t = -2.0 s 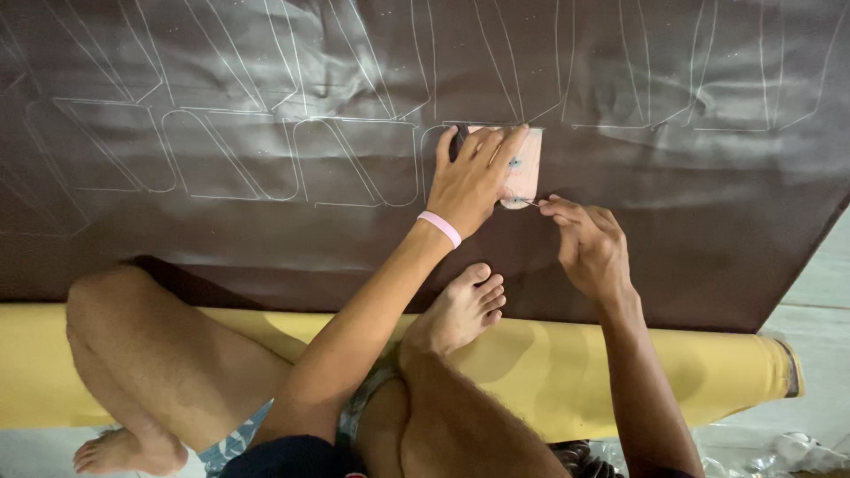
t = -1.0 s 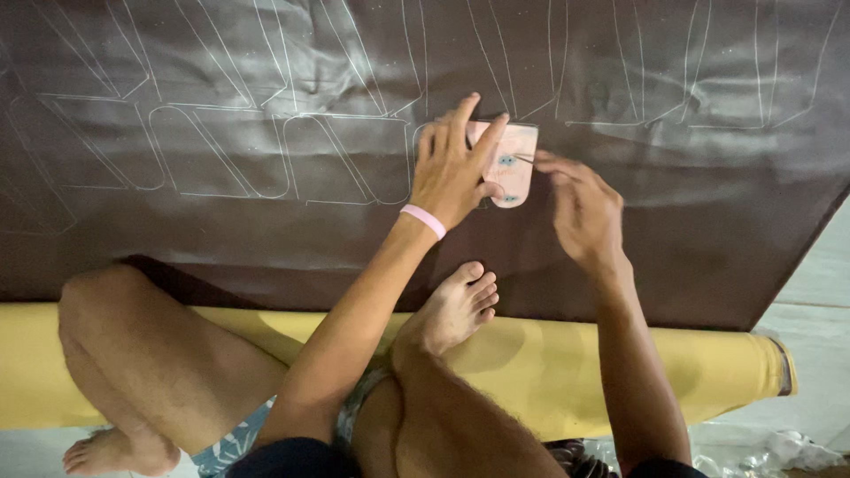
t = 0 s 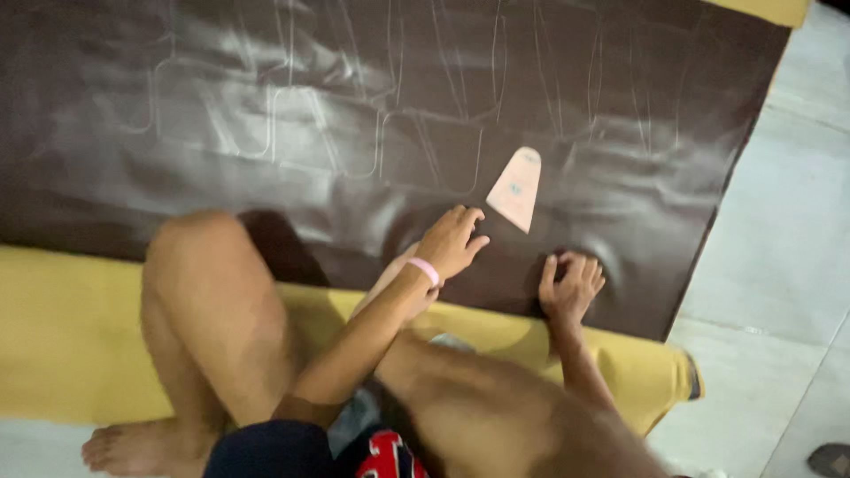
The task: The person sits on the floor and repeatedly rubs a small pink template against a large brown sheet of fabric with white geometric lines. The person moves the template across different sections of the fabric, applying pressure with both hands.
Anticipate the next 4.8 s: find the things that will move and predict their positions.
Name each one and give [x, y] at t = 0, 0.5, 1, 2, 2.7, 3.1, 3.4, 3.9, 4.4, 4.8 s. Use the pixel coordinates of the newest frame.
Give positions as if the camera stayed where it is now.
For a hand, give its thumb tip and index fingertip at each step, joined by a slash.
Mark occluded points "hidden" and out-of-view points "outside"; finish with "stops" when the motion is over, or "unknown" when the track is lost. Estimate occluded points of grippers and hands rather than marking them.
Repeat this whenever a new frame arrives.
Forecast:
pink paper template: [517, 190] [517, 190] [517, 198] [508, 189] [494, 182] [496, 176] [505, 178] [515, 182] stops
thin marking pen: hidden hidden hidden hidden [559, 156] [481, 210] [504, 213] [539, 218] [517, 221] [551, 213]
left hand: [489, 238]/[481, 220] [584, 360]/[566, 346] [480, 194]/[480, 186] [486, 204]/[486, 173] [497, 209]/[511, 179] [496, 237]/[523, 223] [504, 212]/[531, 187] [501, 201]/[520, 193] stops
right hand: [551, 260]/[562, 262] [560, 226]/[584, 205] [530, 227]/[543, 191] [526, 215]/[532, 184] [576, 162]/[570, 153] [505, 216]/[488, 206] [537, 162]/[520, 156] [567, 240]/[550, 228] [538, 246]/[522, 234] [579, 233]/[566, 225]

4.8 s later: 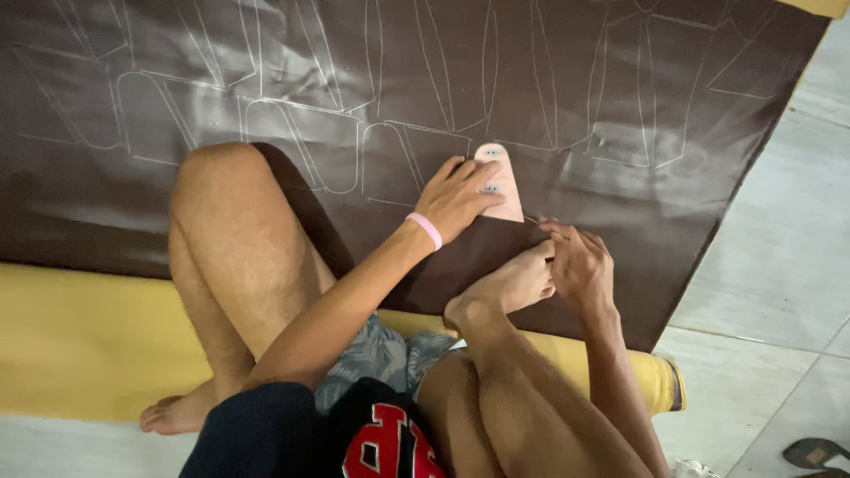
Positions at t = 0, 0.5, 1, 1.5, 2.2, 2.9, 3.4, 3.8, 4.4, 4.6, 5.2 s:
pink paper template: [497, 186] [496, 181] [503, 185] [438, 138] [535, 184] [535, 183] [521, 177] [523, 175] [527, 173] [530, 166] [542, 182]
thin marking pen: [533, 219] [501, 189] [511, 157] [612, 191] hidden hidden hidden hidden [575, 158] [569, 166] [560, 215]
left hand: [478, 205]/[500, 200] [481, 213]/[496, 201] [492, 210]/[512, 195] [451, 147]/[423, 144] [505, 218]/[517, 187] [513, 214]/[515, 186] [527, 213]/[537, 198] [523, 209]/[548, 183] [547, 215]/[546, 190] [541, 225]/[544, 192] [521, 209]/[545, 190]
right hand: [560, 239]/[547, 231] [529, 200]/[518, 196] [538, 159]/[527, 157] [644, 194]/[630, 189] [539, 214]/[563, 183] [538, 213]/[561, 183] [561, 199]/[548, 188] [536, 204]/[523, 200] [600, 164]/[590, 156] [603, 186]/[580, 169] [586, 233]/[575, 218]

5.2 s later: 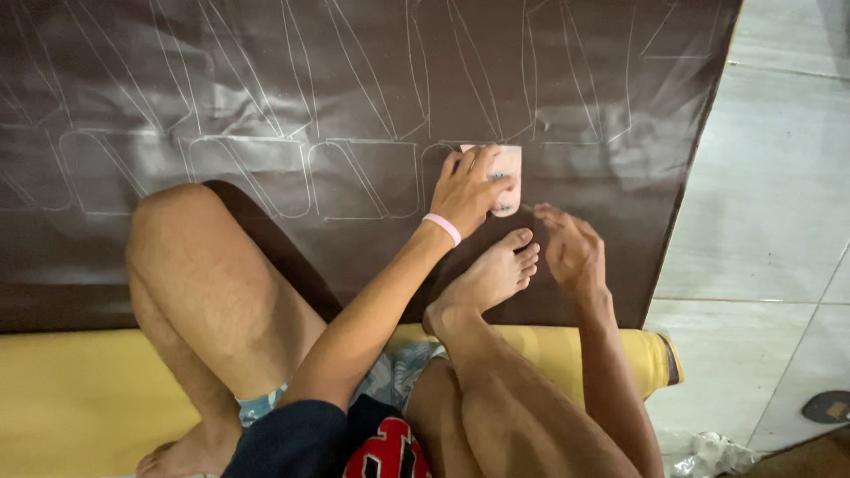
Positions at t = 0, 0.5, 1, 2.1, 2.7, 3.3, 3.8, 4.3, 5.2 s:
pink paper template: [505, 177] [504, 179] [505, 181] [550, 192] [559, 193] [560, 188] [553, 190] [548, 185] [563, 190]
thin marking pen: [526, 208] [517, 208] [512, 177] hidden hidden hidden hidden hidden [601, 229]
left hand: [488, 206]/[509, 184] [494, 210]/[497, 145] [492, 210]/[496, 144] [518, 208]/[519, 194] [521, 203]/[534, 185] [521, 203]/[533, 184] [532, 212]/[529, 186] [544, 223]/[590, 250] [553, 212]/[561, 198]
right hand: [555, 223]/[541, 210] [545, 216]/[531, 210] [538, 182]/[525, 177] [563, 237]/[586, 194] [575, 230]/[587, 197] [576, 224]/[588, 193] [569, 227]/[580, 196] [582, 212]/[565, 205] [626, 241]/[611, 229]

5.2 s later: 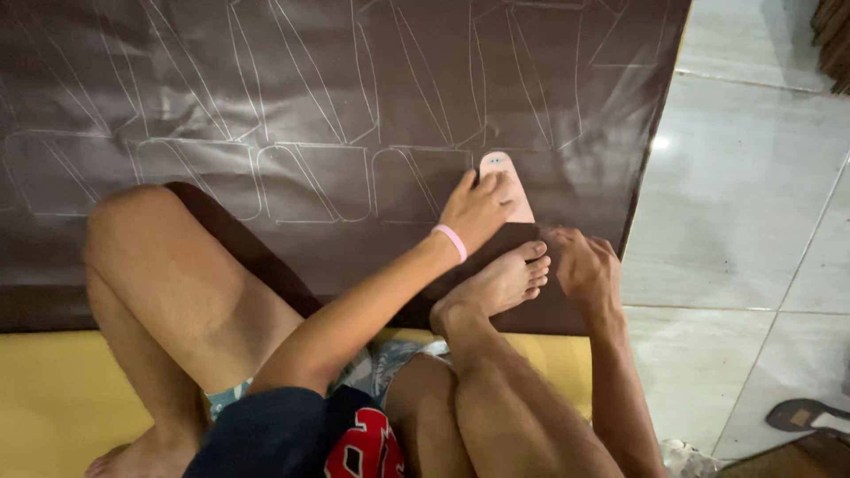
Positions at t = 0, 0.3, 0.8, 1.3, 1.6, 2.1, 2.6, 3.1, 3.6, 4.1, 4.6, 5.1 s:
pink paper template: [507, 190] [511, 192] [506, 182] [508, 181] [509, 181] [535, 178] [548, 174] [548, 172] [547, 172] [547, 170] [537, 173] [529, 173]
thin marking pen: [542, 230] [532, 215] [515, 190] [510, 153] [508, 154] hidden hidden hidden hidden hidden hidden hidden
left hand: [497, 211]/[506, 198] [494, 205]/[503, 204] [485, 214]/[498, 204] [488, 210]/[508, 198] [497, 199]/[519, 178] [535, 202]/[510, 172] [516, 209]/[522, 168] [515, 209]/[525, 169] [516, 208]/[525, 167] [523, 206]/[525, 166] [544, 204]/[557, 178] [560, 224]/[566, 201]
right hand: [565, 242]/[551, 230] [531, 245]/[517, 232] [543, 195]/[529, 191] [546, 156]/[534, 155] [542, 156]/[528, 154] [584, 210]/[592, 198] [557, 213]/[576, 185] [555, 213]/[574, 186] [556, 211]/[573, 183] [555, 209]/[573, 183] [627, 183]/[618, 170] [551, 199]/[542, 190]

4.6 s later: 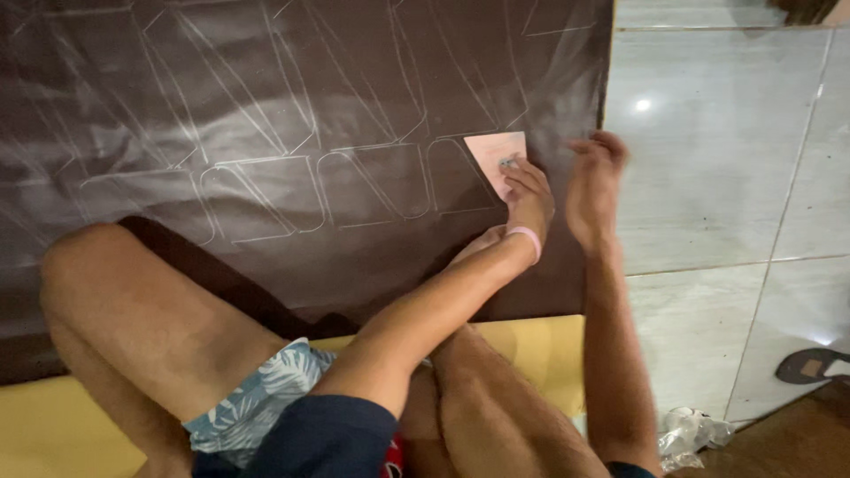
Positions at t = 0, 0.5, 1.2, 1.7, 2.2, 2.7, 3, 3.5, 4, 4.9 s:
pink paper template: [498, 159] [493, 159] [503, 147] [515, 159] [519, 165] [518, 166] [518, 171] [543, 163] [563, 169] [564, 164]
thin marking pen: hidden hidden [545, 131] [522, 202] [529, 194] [527, 161] [530, 161] hidden hidden hidden
left hand: [509, 191]/[519, 162] [531, 208]/[535, 183] [527, 183]/[524, 176] [506, 181]/[529, 140] [511, 176]/[526, 121] [506, 184]/[520, 125] [508, 187]/[538, 132] [535, 165]/[523, 147] [524, 180]/[541, 154] [525, 176]/[547, 148]
right hand: [584, 160]/[574, 147] [509, 187]/[499, 178] [575, 145]/[559, 138] [555, 213]/[538, 203] [561, 197]/[548, 191] [554, 163]/[543, 159] [552, 164]/[540, 160] [597, 220]/[598, 215] [578, 206]/[593, 202] [578, 199]/[594, 203]

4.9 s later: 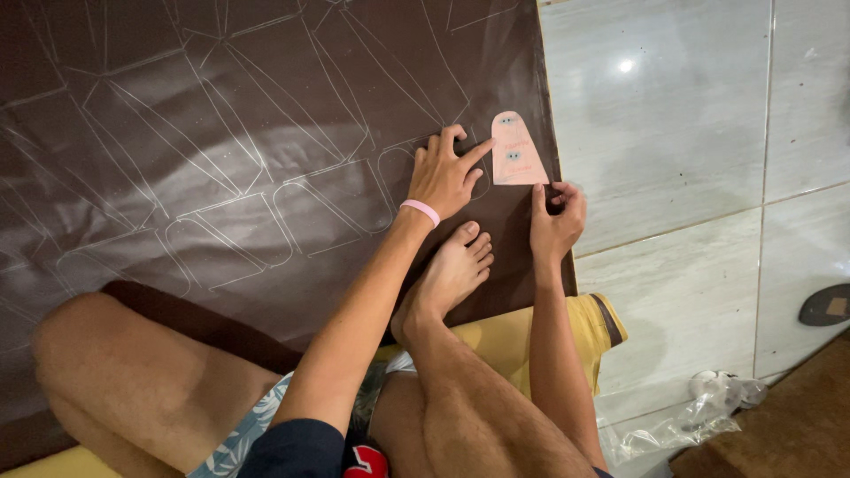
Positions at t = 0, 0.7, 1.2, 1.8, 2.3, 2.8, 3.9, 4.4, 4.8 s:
thin marking pen: hidden hidden hidden [490, 166] [492, 170] [493, 173] [547, 180] [520, 143] [519, 106]
left hand: [477, 173]/[492, 141] [491, 173]/[491, 142] [495, 159]/[499, 133] [494, 179]/[512, 151] [499, 188]/[509, 181] [501, 190]/[518, 166] [494, 170]/[511, 167] stops
right hand: [538, 185]/[555, 186] [538, 183]/[555, 184] [540, 181]/[556, 182] [523, 170]/[511, 167] [510, 161]/[508, 157] [509, 176]/[506, 169] [579, 184]/[564, 179] [551, 140]/[539, 140] [559, 106]/[544, 106]

